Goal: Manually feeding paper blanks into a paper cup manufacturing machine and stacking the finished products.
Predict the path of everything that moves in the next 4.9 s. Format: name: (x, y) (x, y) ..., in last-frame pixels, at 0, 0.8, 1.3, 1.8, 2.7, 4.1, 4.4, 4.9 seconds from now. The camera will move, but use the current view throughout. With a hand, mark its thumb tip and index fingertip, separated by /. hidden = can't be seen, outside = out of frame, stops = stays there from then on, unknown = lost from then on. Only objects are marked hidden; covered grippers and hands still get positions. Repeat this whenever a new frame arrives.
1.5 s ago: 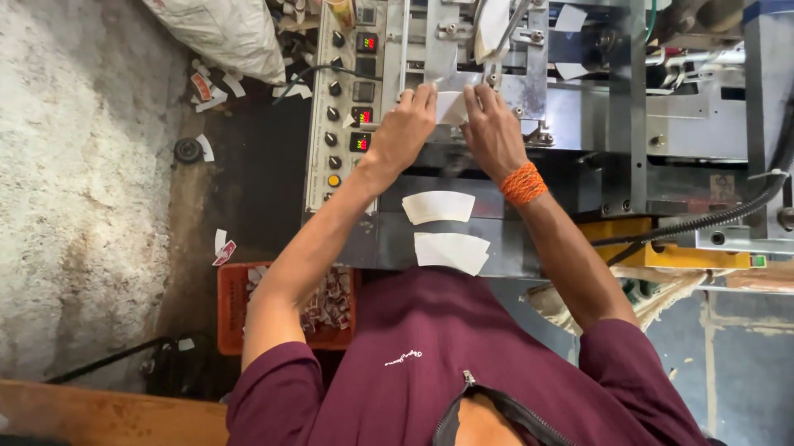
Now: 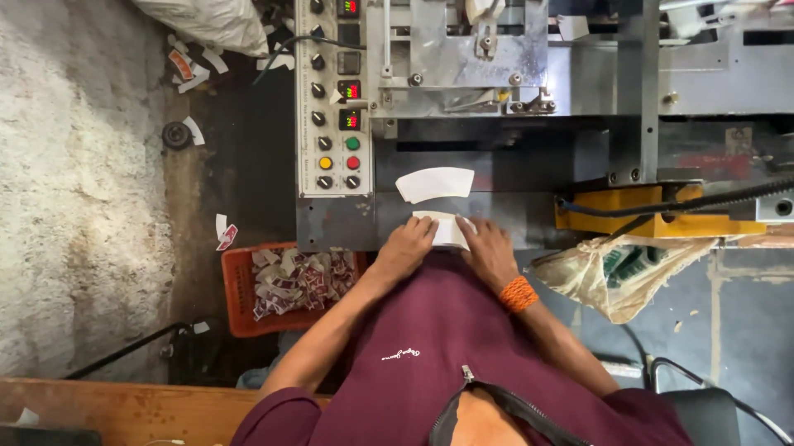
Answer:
small bunch of white paper blanks: hidden (447, 182) (441, 77) (433, 153) hidden hidden hidden hidden
small bunch of white paper blanks: hidden hidden hidden hidden hidden (443, 109) (441, 165) hidden
left hand: (424, 242)/(434, 223) (427, 198)/(430, 166) (410, 90)/(418, 57) (426, 165)/(421, 134) (423, 240)/(433, 216) (425, 122)/(421, 108) (432, 178)/(429, 160) (420, 178)/(412, 169)
right hand: (462, 252)/(461, 217) (458, 199)/(463, 167) (464, 93)/(459, 57) (464, 160)/(456, 136) (461, 251)/(458, 221) (477, 112)/(470, 101) (448, 173)/(454, 156) (455, 173)/(471, 161)

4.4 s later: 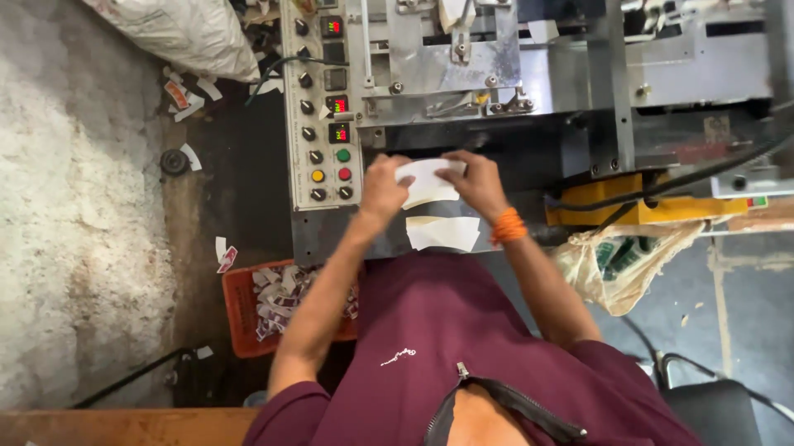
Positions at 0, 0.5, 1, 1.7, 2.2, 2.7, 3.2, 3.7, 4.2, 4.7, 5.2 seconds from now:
thick stack of white paper blanks: (429, 191) (422, 185) (390, 183) (321, 229) (320, 225) (321, 227) (329, 225) (321, 227) (367, 219) outside outside
left hand: (422, 185)/(417, 168) (411, 187)/(403, 179) (368, 196)/(368, 175) (317, 248)/(296, 215) (321, 249)/(286, 201) (319, 240)/(288, 202) (330, 246)/(290, 203) (322, 247)/(289, 208) (368, 247)/(325, 200) outside outside
right hand: (436, 179)/(441, 163) (445, 180)/(460, 169) (401, 194)/(423, 169) (331, 249)/(342, 213) (327, 252)/(355, 198) (327, 252)/(354, 202) (328, 248)/(358, 197) (329, 245)/(341, 203) (381, 250)/(406, 186) outside outside

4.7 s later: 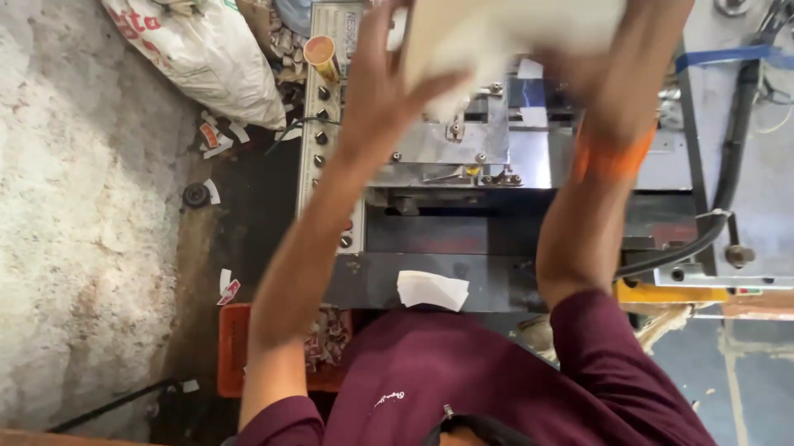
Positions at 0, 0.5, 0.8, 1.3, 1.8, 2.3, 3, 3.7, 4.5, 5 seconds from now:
thick stack of white paper blanks: (496, 31) (466, 13) (453, 36) (457, 52) (457, 52) (457, 52) (457, 52) (457, 52) (452, 41) (451, 45)
left hand: (465, 88)/outside outside/(463, 23) (447, 35)/(432, 73) (443, 79)/(430, 118) (418, 287)/(404, 262) (420, 275)/(404, 255) (417, 217)/(407, 193) (405, 164)/(397, 134) (442, 79)/(437, 70) (444, 80)/(437, 76)
right hand: (510, 96)/outside outside (458, 2)/(463, 1) (520, 56)/(524, 47) (437, 297)/(461, 266) (475, 201)/(482, 194) (468, 80)/(472, 75) (479, 66)/(484, 62) (477, 78)/(469, 84) (477, 75)/(470, 83)

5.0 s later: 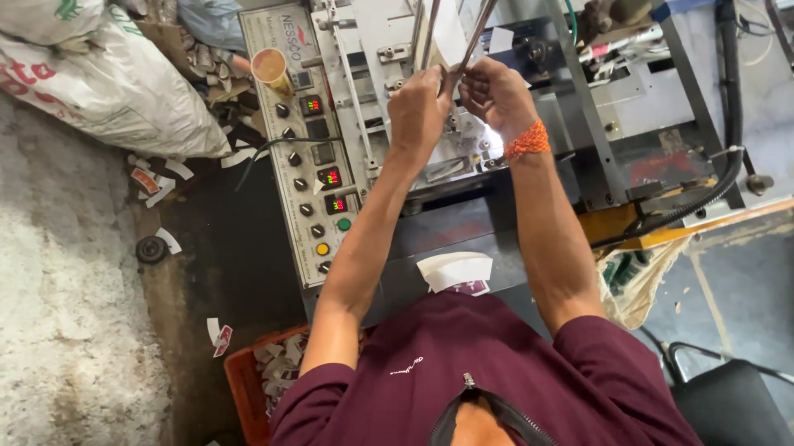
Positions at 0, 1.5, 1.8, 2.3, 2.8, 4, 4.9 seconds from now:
thick stack of white paper blanks: (447, 37) (452, 7) (452, 5) (450, 2) (451, 55) stops
loose stack of white paper blanks: (454, 271) (454, 271) (454, 271) (454, 271) (454, 271) (463, 271) (479, 273)
single curved paper blank: hidden hidden (468, 61) (499, 42) (534, 116) (322, 234) (322, 234)
left hand: (451, 76)/(440, 73) (462, 38)/(450, 28) (466, 36)/(454, 27) (462, 37)/(450, 30) (471, 98)/(436, 61) (446, 279)/(434, 256) (453, 285)/(454, 257)
right hand: (475, 63)/(469, 72) (480, 53)/(479, 67) (490, 45)/(487, 50) (549, 44)/(564, 52) (577, 152)/(605, 147) (483, 294)/(476, 279) (473, 280)/(469, 255)

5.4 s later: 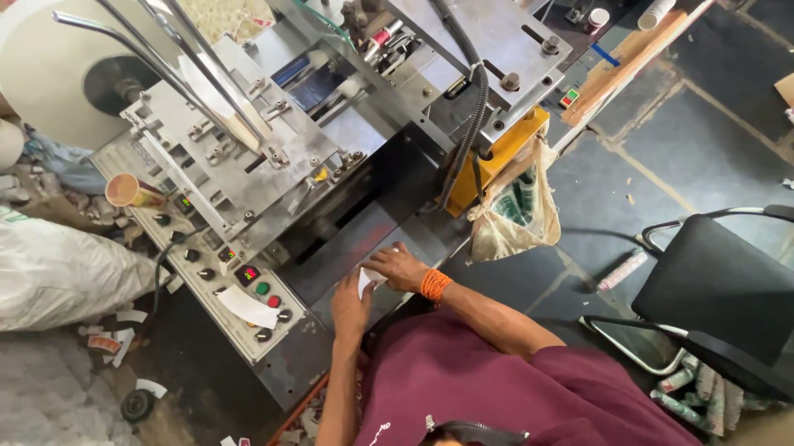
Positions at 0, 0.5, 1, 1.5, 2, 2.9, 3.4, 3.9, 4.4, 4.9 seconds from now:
loose stack of white paper blanks: (371, 278) (373, 280) (373, 280) (375, 282) (375, 269) (392, 267) (387, 277) stops
small bunch of white paper blanks: hidden (366, 248) (386, 239) (403, 245) stops
left hand: (373, 284)/(356, 266) (353, 274)/(329, 260) (381, 291)/(368, 256) (377, 292)/(368, 270) (373, 279)/(366, 247) (397, 282)/(385, 263) (597, 261)/(596, 254) (678, 142)/(673, 135) (689, 59)/(676, 54) outside
right hand: (386, 278)/(361, 263) (386, 263)/(380, 230) (398, 259)/(400, 224) (385, 267)/(393, 252) (394, 260)/(400, 248) (482, 289)/(482, 278) (680, 205)/(678, 201) (778, 32)/(776, 29) outside outside

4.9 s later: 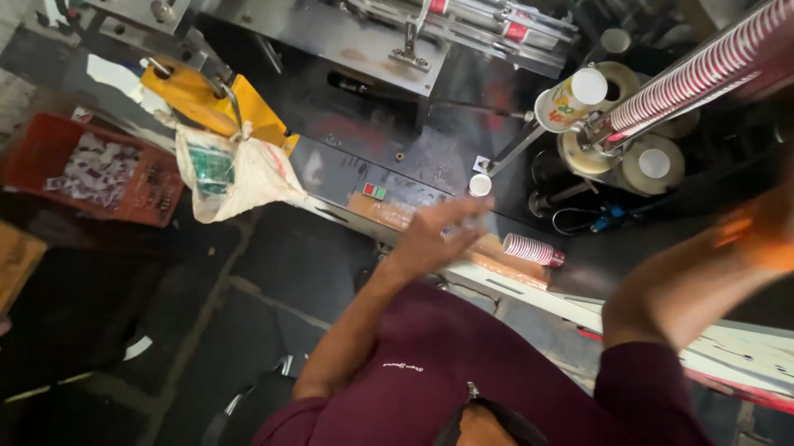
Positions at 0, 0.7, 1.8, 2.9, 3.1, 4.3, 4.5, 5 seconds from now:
long stack of red-and-white paper cups: (720, 62) (420, 235) (476, 229) (516, 242) stops
clear plastic sleeve with green print: hidden hidden hidden hidden (209, 163) (224, 216) (247, 218) (396, 245)
left hand: (482, 234)/(487, 201) (401, 240)/(406, 213) (448, 222)/(458, 198) (248, 180)/(247, 177) (219, 161)/(187, 163) (216, 184)/(213, 176) (238, 164)/(247, 166) (403, 216)/(403, 204)
right hand: (683, 126)/(744, 90) (467, 238)/(466, 212) (454, 224)/(460, 199) (448, 229)/(446, 203) (394, 207)/(394, 190) (218, 193)/(194, 183) (296, 168)/(283, 159) (417, 218)/(416, 207)

